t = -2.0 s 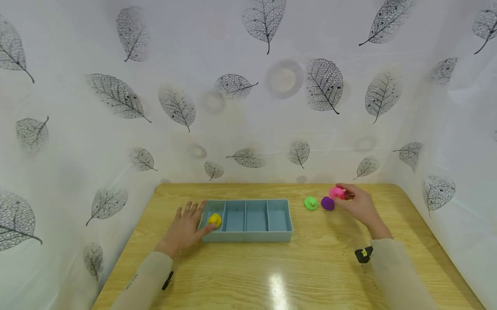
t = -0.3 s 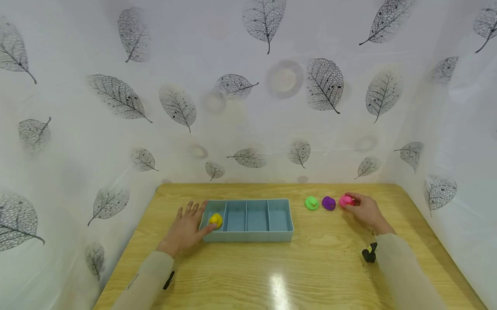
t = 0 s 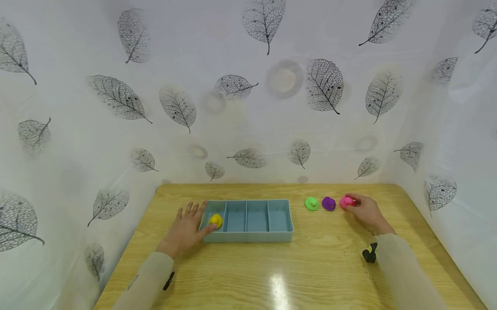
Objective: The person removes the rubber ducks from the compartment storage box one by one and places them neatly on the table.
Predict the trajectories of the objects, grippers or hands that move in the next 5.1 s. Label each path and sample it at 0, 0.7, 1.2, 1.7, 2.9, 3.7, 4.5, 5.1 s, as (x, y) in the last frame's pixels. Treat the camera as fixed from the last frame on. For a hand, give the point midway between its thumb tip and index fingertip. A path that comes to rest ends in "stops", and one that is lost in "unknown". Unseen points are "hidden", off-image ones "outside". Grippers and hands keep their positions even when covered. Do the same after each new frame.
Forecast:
right hand: (345, 202) (344, 201) (344, 202) (344, 202) (302, 187) (254, 199) (232, 208) (223, 213)

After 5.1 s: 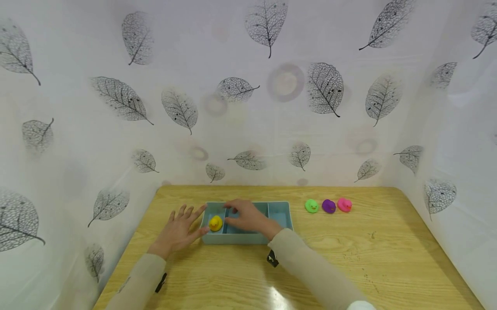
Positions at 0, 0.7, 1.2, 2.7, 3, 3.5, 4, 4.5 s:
yellow rubber duck: (215, 223) (215, 223) (215, 223) (214, 222) (213, 220) (213, 219) (216, 210) (227, 204)
right hand: (223, 214) (217, 217) (214, 221) (212, 223) (211, 222) (211, 219) (212, 211) (224, 204)

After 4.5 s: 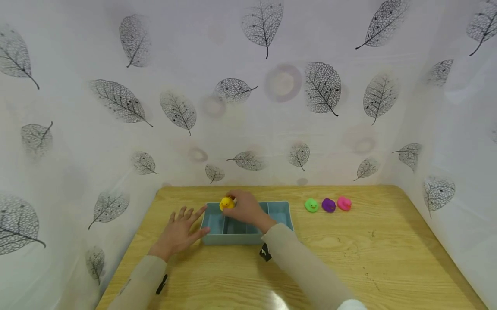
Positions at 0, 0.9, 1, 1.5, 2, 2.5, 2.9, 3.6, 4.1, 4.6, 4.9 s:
yellow rubber duck: (227, 204) (252, 198) (257, 197) (280, 195) (301, 194) (323, 192) (338, 191) (358, 198) (364, 201) (363, 204) (361, 204)
right hand: (223, 205) (250, 198) (255, 197) (278, 195) (300, 193) (322, 190) (336, 189) (358, 197) (365, 201) stops

